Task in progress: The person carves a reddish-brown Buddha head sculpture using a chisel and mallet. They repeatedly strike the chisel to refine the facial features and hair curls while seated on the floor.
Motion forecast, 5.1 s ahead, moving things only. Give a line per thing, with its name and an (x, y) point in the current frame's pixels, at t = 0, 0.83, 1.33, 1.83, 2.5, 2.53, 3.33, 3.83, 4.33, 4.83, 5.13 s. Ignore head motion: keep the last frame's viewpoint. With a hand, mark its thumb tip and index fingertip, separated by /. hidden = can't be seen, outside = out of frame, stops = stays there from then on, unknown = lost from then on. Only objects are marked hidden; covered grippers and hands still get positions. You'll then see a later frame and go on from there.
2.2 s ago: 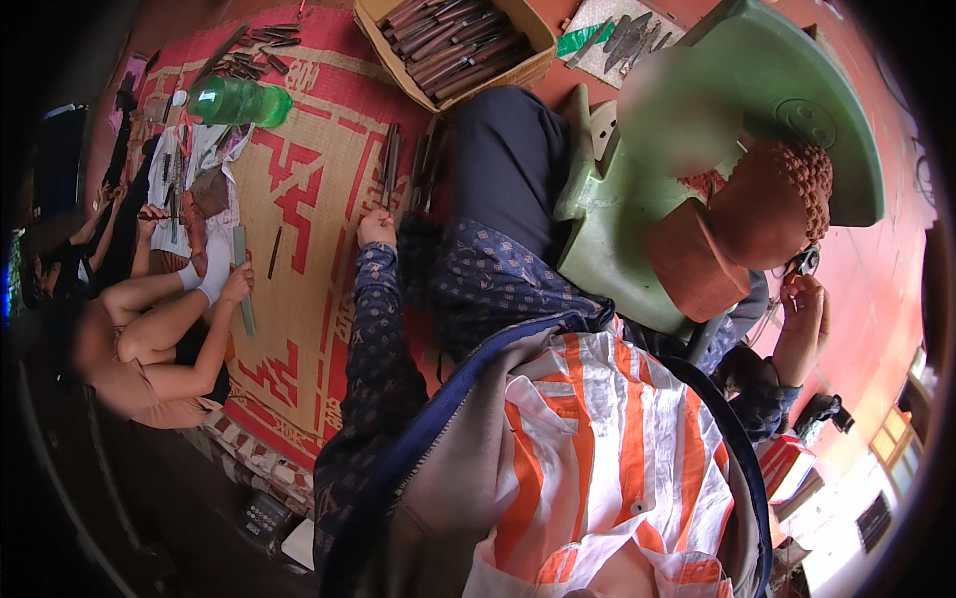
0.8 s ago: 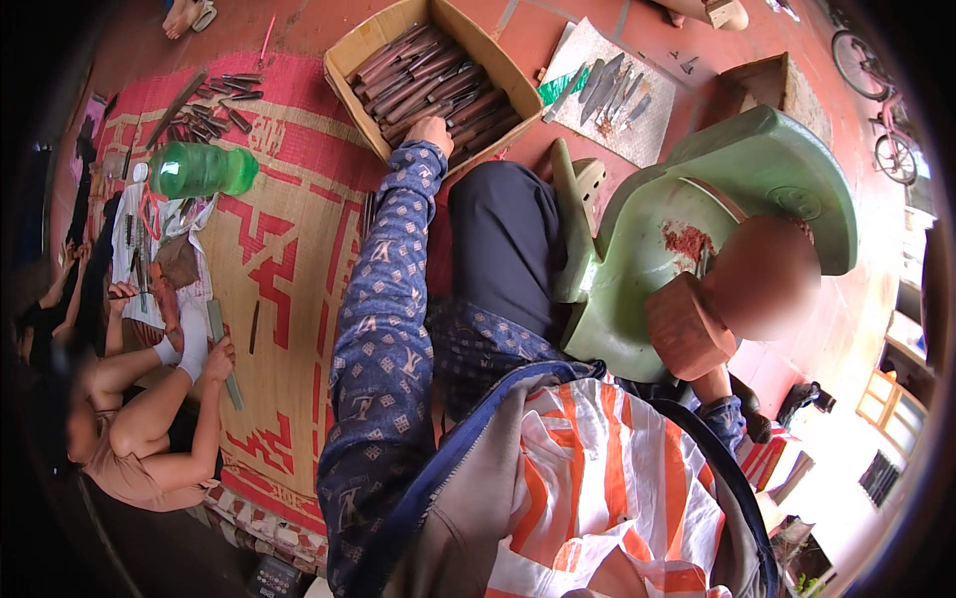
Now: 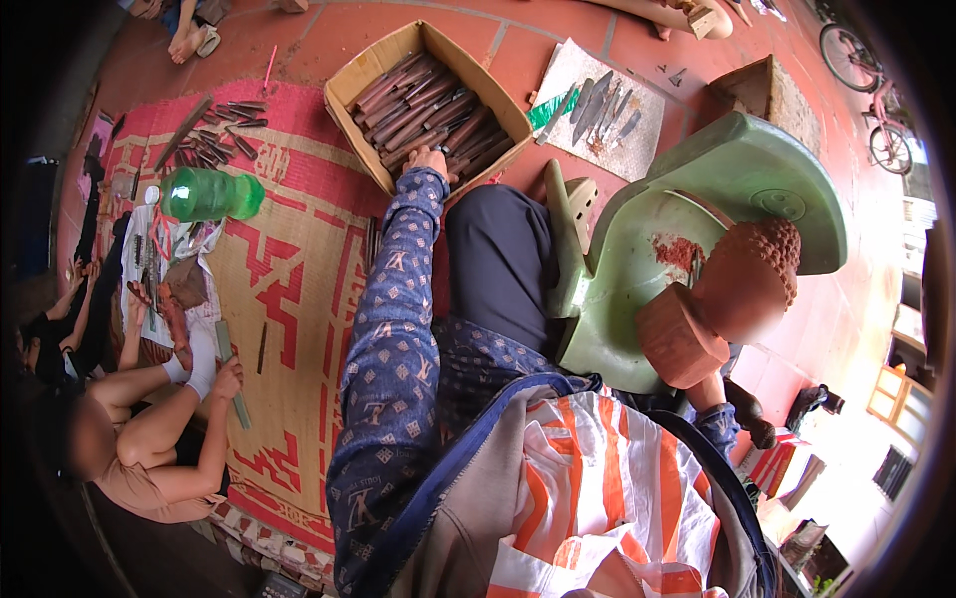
wooden-handled carving chisel: (429, 148) (372, 252) (387, 238) (389, 241) stops
wooden-handled carving chisel: hidden hidden hidden (405, 131) (399, 134) (387, 139) (437, 253) stops
wooden-handled carving chisel: hidden hidden hidden hidden hidden hidden hidden hidden (439, 129) (345, 240) (363, 243)
left hand: (453, 177)/(436, 159) (348, 276)/(364, 263) (356, 257)/(374, 249) (416, 148)/(408, 135) (392, 148)/(388, 135) (386, 155)/(380, 139) (423, 268)/(443, 256) (444, 155)/(439, 147) (454, 148)/(444, 140) (322, 256)/(340, 251) (348, 253)/(363, 255)

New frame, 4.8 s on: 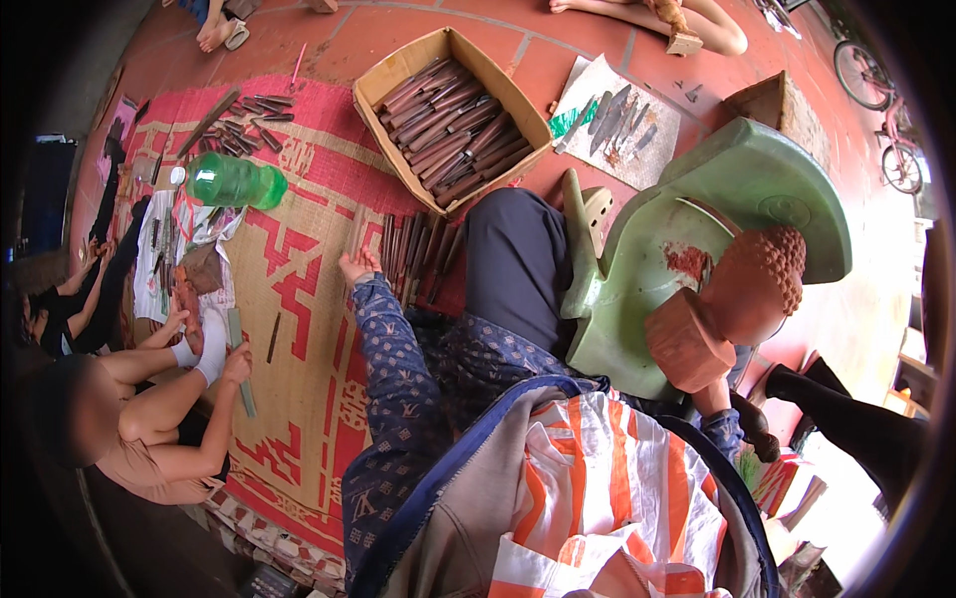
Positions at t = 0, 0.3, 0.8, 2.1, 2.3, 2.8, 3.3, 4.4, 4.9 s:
wooden-handled carving chisel: hidden hidden hidden (343, 223) (368, 245) (367, 233) stops
left hand: (335, 251)/(353, 248) (361, 249)/(375, 253) (411, 111)/(409, 114) (342, 251)/(339, 250) (362, 271)/(358, 266) (470, 178)/(465, 166) (466, 177)/(469, 171) (368, 185)/(360, 178) (456, 159)/(454, 156)
right hand: (686, 367)/(688, 343) (686, 367)/(688, 343) (685, 367)/(687, 345) (686, 376)/(691, 353) (686, 380)/(691, 355) (691, 384)/(696, 360) (701, 382)/(700, 362) (691, 387)/(695, 363) (687, 377)/(689, 355)

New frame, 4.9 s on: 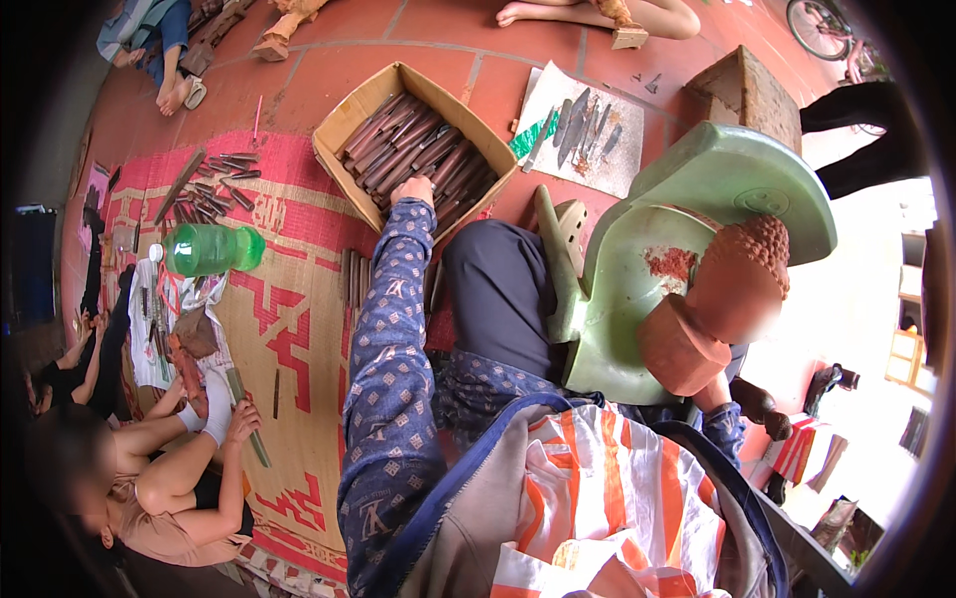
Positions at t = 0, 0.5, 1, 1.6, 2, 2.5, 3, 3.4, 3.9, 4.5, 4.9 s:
narrow chisel with metal ferrule: (418, 178) (359, 147) (364, 146) (480, 183) (644, 262) (717, 372) (729, 356) (730, 356) (731, 348) (730, 347) (737, 343)
dark wooden mallet: (683, 278) (683, 278) (683, 278) (683, 278) (708, 335) (797, 379) (804, 449) (800, 449) (806, 434) (807, 440) (804, 455)
left hand: (421, 191)/(418, 189) (383, 177)/(378, 174) (397, 180)/(389, 173) (519, 222)/(494, 144) (673, 268)/(649, 204) (744, 461)/(766, 448) (777, 467)/(750, 426) (769, 475)/(742, 432) (773, 466)/(744, 426) (772, 465)/(743, 425) (773, 456)/(745, 421)
right hand: (682, 368)/(680, 345) (675, 357)/(678, 328) (673, 348)/(678, 322) (668, 353)/(699, 316) (675, 345)/(692, 317) (724, 381)/(730, 378) (802, 408)/(813, 421) (801, 411)/(811, 424) (800, 405)/(811, 418) (805, 412)/(820, 422) (827, 414)/(840, 431)

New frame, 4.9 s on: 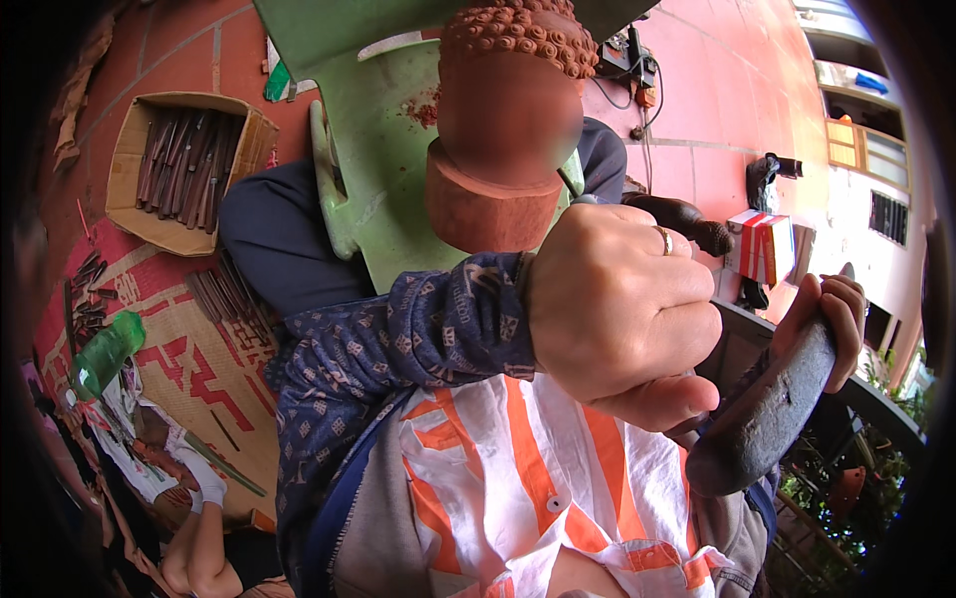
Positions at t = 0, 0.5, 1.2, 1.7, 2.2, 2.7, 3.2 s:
narrow chisel with metal ferrule: (580, 197) (573, 187) (563, 173) (558, 172) (552, 172) (534, 187) (593, 210)
dark wooden mallet: (774, 401) (804, 399) (844, 389) (854, 338) (848, 380) (803, 376) (796, 372)
left hand: (702, 422)/(649, 325) (748, 379)/(668, 314) (771, 350)/(689, 294) (796, 291)/(724, 263) (763, 335)/(689, 294) (694, 407)/(637, 322) (746, 405)/(703, 332)
right hand: (802, 264)/(829, 291) (814, 256)/(838, 280) (809, 289)/(842, 270) (825, 245)/(857, 236) (814, 266)/(840, 272) (828, 268)/(836, 271) (780, 269)/(804, 271)

